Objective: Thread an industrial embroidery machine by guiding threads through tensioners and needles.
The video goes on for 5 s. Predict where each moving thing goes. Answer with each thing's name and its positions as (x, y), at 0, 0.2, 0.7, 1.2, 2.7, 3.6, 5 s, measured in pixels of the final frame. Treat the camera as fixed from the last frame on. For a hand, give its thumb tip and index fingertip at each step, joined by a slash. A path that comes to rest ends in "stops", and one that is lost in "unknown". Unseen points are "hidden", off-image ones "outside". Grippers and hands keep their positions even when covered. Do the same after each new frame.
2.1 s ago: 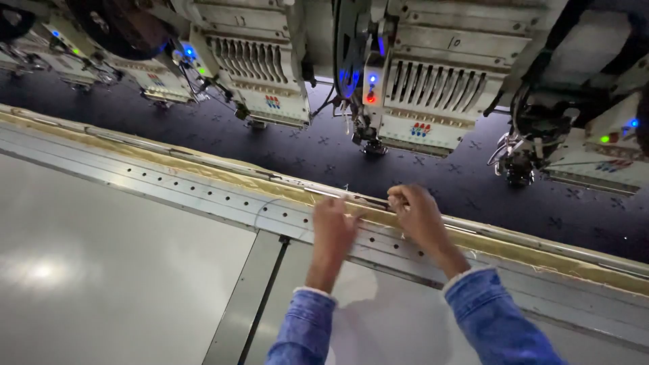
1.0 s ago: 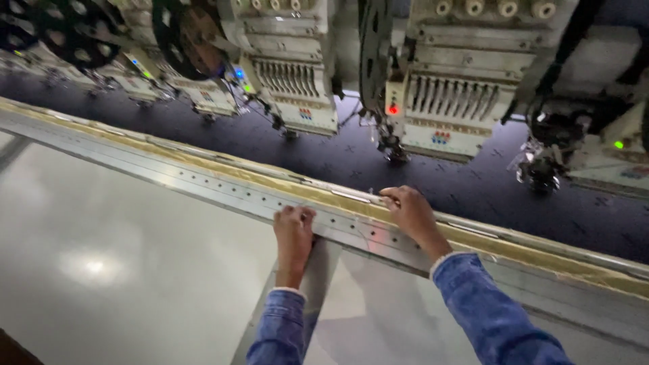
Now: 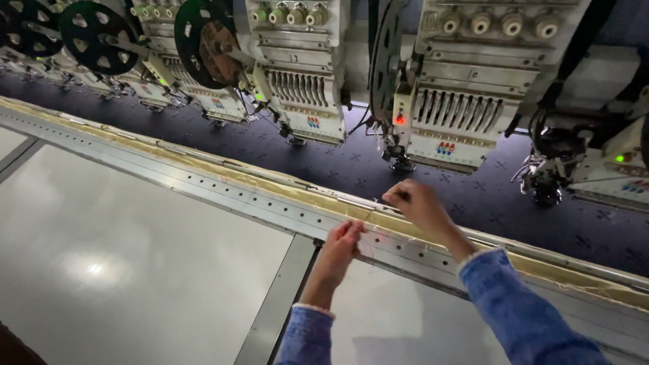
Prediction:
loose dark thread piece: (367, 238) (353, 234) (365, 236) (416, 349) hidden hidden hidden
left hand: (362, 220)/(364, 232) (331, 221)/(337, 227) (356, 256)/(363, 254) (416, 288)/(416, 308) unknown
right hand: (387, 199)/(386, 199) (387, 191)/(385, 189) (390, 194)/(398, 206) (414, 262)/(398, 237) unknown

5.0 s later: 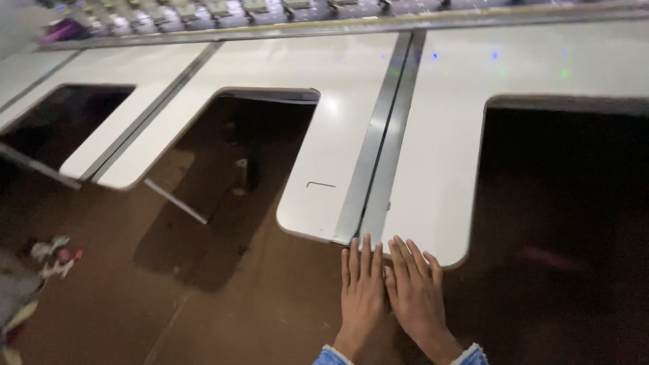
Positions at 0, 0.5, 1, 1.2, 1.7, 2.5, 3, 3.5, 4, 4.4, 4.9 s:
left hand: (386, 273)/(380, 242) (585, 364)/(595, 318) outside outside outside outside outside outside outside outside outside
right hand: (386, 272)/(390, 243) outside/(619, 339) outside outside outside outside outside outside outside outside outside

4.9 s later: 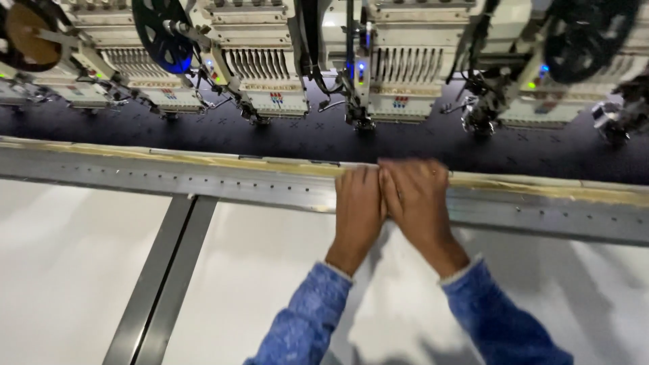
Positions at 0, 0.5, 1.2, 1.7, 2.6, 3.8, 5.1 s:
left hand: (384, 181)/(382, 180) (349, 85)/(351, 73) (333, 116)/(342, 127) (337, 83)/(330, 72) (541, 88)/(541, 84) outside/(648, 101) (451, 134)/(446, 132)
right hand: (385, 175)/(378, 165) (334, 62)/(334, 27) (332, 49)/(338, 19) (349, 71)/(351, 61) (602, 38)/(626, 37) outside (524, 85)/(518, 77)

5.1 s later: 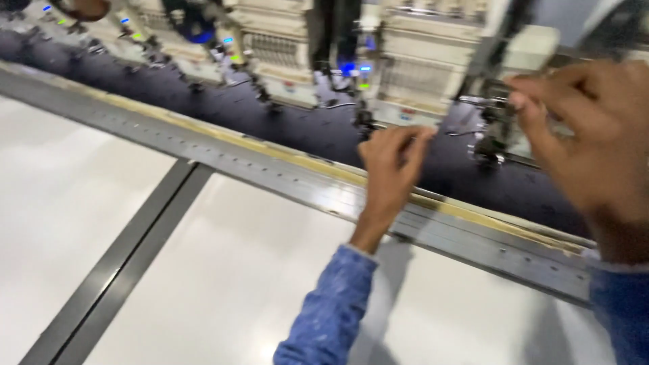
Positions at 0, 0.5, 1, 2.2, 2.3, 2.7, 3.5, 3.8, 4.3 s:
left hand: (423, 136)/(421, 135) (201, 70)/(203, 66) (207, 49)/(216, 41) outside outside outside outside outside (484, 354)/(481, 322)
right hand: (503, 92)/(498, 81) (166, 38)/(167, 32) (150, 15)/outside outside outside outside outside outside (492, 360)/(487, 335)

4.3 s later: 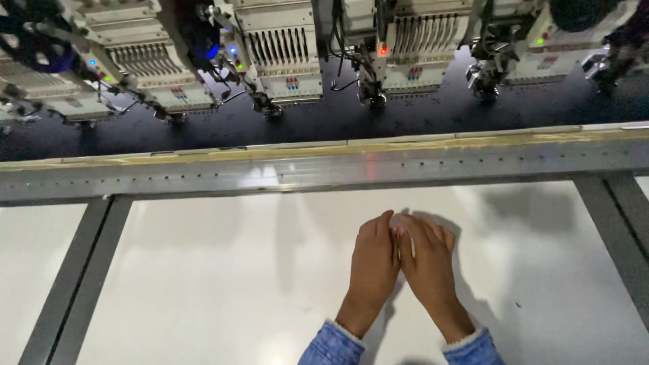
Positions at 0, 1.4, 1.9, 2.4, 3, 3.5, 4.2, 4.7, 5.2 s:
thin embroidery needle thread: hidden hidden (390, 105) (397, 103) (396, 95) (394, 96) hidden hidden (392, 130)
left hand: (397, 232)/(390, 212) (393, 88)/(390, 87) (387, 103)/(390, 104) (390, 103)/(397, 112) (388, 102)/(391, 106) (392, 103)/(391, 102) (391, 133)/(388, 137) (378, 142)/(384, 137) (387, 127)/(389, 131)
right hand: (402, 233)/(397, 219) (397, 105)/(389, 79) (396, 105)/(394, 104) (402, 96)/(402, 98) (404, 85)/(403, 84) (399, 90)/(395, 88) (397, 119)/(393, 117) (396, 131)/(390, 119) (396, 135)/(396, 133)

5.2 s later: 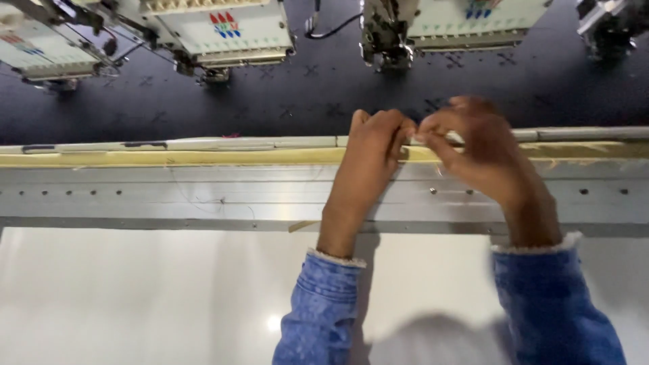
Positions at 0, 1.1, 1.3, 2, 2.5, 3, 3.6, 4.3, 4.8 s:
thin embroidery needle thread: (417, 135) hidden hidden (410, 113) (395, 101) (408, 77) stops
left hand: (406, 132)/(411, 138) (394, 133)/(419, 130) (410, 130)/(426, 134) (403, 104)/(404, 112) (377, 96)/(381, 98) (377, 104)/(382, 107) (379, 107)/(382, 110) stops
right hand: (423, 141)/(423, 137) (436, 179)/(440, 108) (407, 156)/(402, 137) (417, 118)/(417, 110) (407, 106)/(407, 100) (413, 79)/(414, 76) (412, 75)/(410, 75) stops

